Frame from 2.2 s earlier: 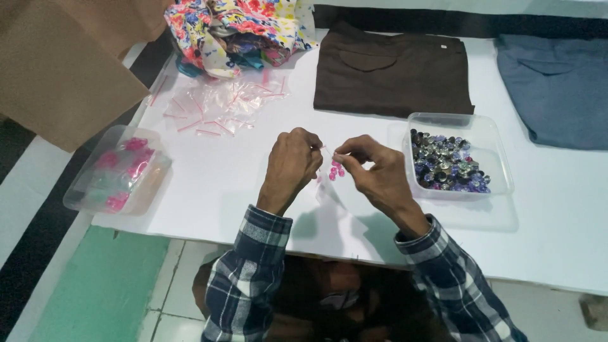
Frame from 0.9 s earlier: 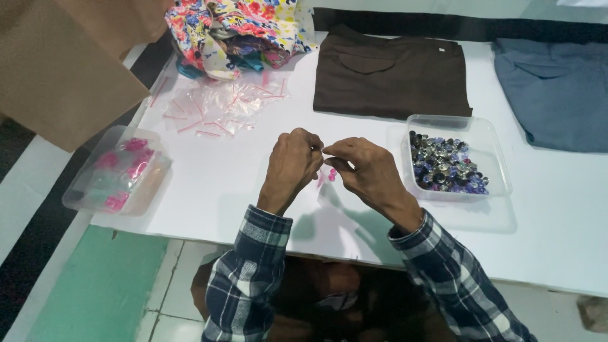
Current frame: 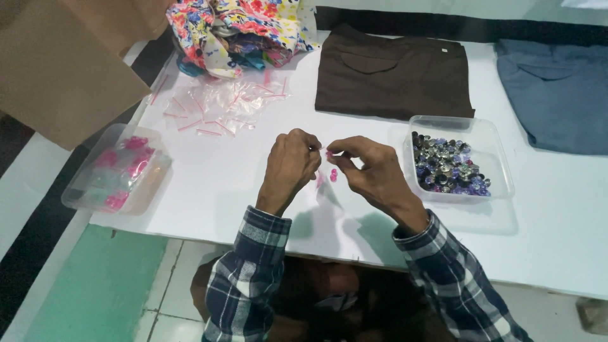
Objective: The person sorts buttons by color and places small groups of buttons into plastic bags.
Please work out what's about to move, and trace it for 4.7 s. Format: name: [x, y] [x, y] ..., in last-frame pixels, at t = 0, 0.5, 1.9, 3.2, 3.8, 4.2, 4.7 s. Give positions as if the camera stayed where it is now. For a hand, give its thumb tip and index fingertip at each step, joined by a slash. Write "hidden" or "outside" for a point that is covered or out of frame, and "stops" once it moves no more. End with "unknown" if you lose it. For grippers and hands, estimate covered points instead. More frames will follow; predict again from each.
small clear zip bag: [321, 171] [315, 170] [317, 172] [324, 172] [332, 166] [337, 177] [335, 178]
pink button: [333, 178] [333, 178] [333, 178] [334, 159] hidden hidden hidden
pink button: [333, 172] [334, 170] [341, 160] hidden hidden hidden hidden
left hand: [312, 152]/[318, 149] [304, 152]/[311, 149] [306, 154]/[313, 151] [311, 154]/[320, 154] [317, 152]/[321, 140] [338, 168]/[327, 134] [338, 169]/[332, 157]
right hand: [334, 159]/[327, 147] [340, 166]/[332, 158] [344, 162]/[338, 155] [336, 163]/[333, 153] [325, 181]/[338, 165] [341, 170]/[334, 163] [343, 163]/[336, 164]

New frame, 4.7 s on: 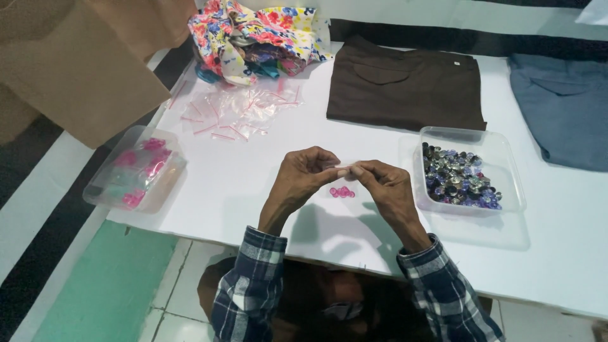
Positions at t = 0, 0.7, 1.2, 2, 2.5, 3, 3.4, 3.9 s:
small clear zip bag: [343, 183] [309, 173] [170, 171] [133, 164] [137, 160] [153, 158] [153, 158] hidden
left hand: [346, 174]/[341, 163] [302, 157]/[302, 156] [145, 178]/[139, 174] [147, 177]/[146, 171] [150, 178]/[157, 165] [161, 162]/[146, 143] [378, 158]/[381, 149] [441, 179]/[442, 179]
right hand: [351, 168]/[345, 169] [310, 194]/[309, 174] [191, 163]/[200, 153] [161, 179]/[152, 166] [179, 172]/[155, 162] [216, 167]/[209, 152] [421, 140]/[413, 136] [477, 180]/[470, 176]

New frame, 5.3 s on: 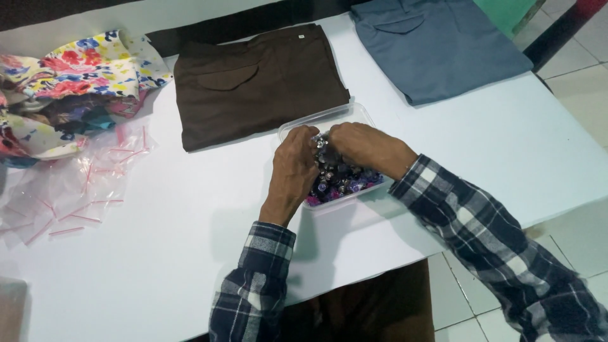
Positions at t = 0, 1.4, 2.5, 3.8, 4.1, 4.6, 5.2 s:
pink button: hidden hidden hidden [223, 196] [231, 190] stops
left hand: [305, 152]/[318, 131] [310, 170]/[322, 159] [347, 146]/[345, 129] [219, 193]/[214, 187] [224, 193]/[220, 186] [228, 197]/[226, 188] [221, 189]/[205, 174]
right hand: [347, 147]/[341, 147] [349, 145]/[343, 146] [346, 140]/[337, 137] [222, 200]/[226, 193] [227, 189]/[235, 183] [228, 194]/[233, 185] [222, 206]/[222, 193]

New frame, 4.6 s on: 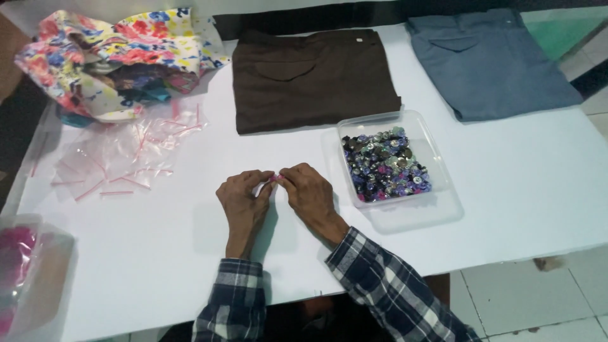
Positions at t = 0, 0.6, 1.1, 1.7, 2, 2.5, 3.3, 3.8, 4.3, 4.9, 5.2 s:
pink button: hidden hidden hidden hidden hidden hidden hidden hidden [269, 194] [276, 182] [278, 182]
left hand: [273, 183]/[272, 174] [277, 174]/[265, 156] [370, 161]/[377, 153] [372, 163]/[375, 163] [362, 149]/[366, 151] [364, 159]/[362, 160] [381, 150]/[390, 132] [377, 153]/[383, 146] [267, 197]/[267, 189] [274, 187]/[270, 178] [285, 184]/[278, 172]
right hand: [278, 179]/[282, 172] [288, 188]/[288, 175] [389, 163]/[389, 162] [422, 159]/[412, 163] [400, 162]/[394, 159] [397, 162]/[389, 157] [397, 146]/[388, 139] [385, 155]/[379, 136] [287, 193]/[285, 180] [282, 184]/[283, 171] [298, 203]/[294, 184]

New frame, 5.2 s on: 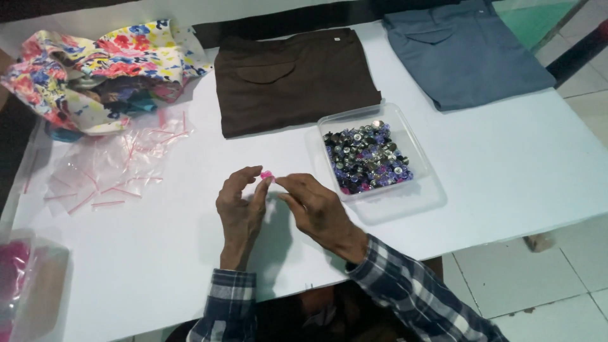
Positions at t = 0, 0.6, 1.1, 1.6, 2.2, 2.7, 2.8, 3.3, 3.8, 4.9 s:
pink button: hidden hidden hidden hidden hidden hidden hidden [367, 137] [369, 138] [262, 186]
pink button: hidden hidden hidden hidden hidden hidden hidden [373, 140] [374, 140] [273, 186]
left hand: [269, 180]/[261, 169] [342, 166]/[356, 150] [359, 157]/[366, 158] [360, 149]/[364, 148] [350, 156]/[355, 152] [373, 147]/[380, 132] [374, 147]/[381, 135] [371, 145]/[374, 130] [370, 146]/[376, 130] [268, 193]/[262, 181]
right hand: [281, 197]/[275, 180] [374, 153]/[370, 148] [380, 141]/[377, 137] [387, 140]/[385, 141] [382, 164]/[379, 157] [376, 142]/[373, 141] [376, 141]/[371, 139] [380, 143]/[371, 134] [381, 142]/[373, 132] [277, 187]/[272, 181]

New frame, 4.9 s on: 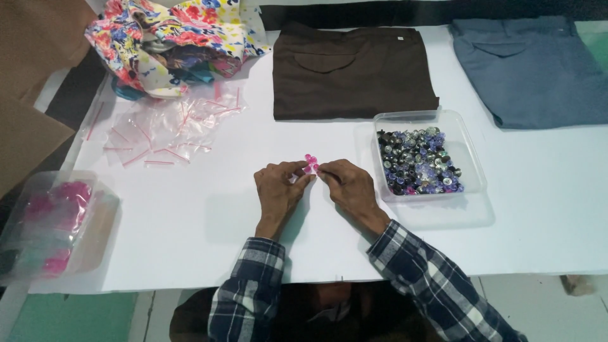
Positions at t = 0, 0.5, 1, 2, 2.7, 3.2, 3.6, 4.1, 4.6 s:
left hand: [311, 177]/[307, 165] [309, 178]/[304, 164] [313, 176]/[303, 158] [394, 166]/[401, 166] [407, 177]/[411, 175] [396, 168]/[401, 172] [395, 160]/[400, 162] [399, 161]/[400, 166] [413, 151]/[425, 146]
right hand: [322, 173]/[319, 166] [322, 176]/[322, 167] [324, 178]/[322, 164] [436, 176]/[427, 171] [445, 175]/[429, 178] [449, 180]/[429, 179] [437, 176]/[426, 174] [440, 158]/[424, 153] [437, 150]/[427, 149]

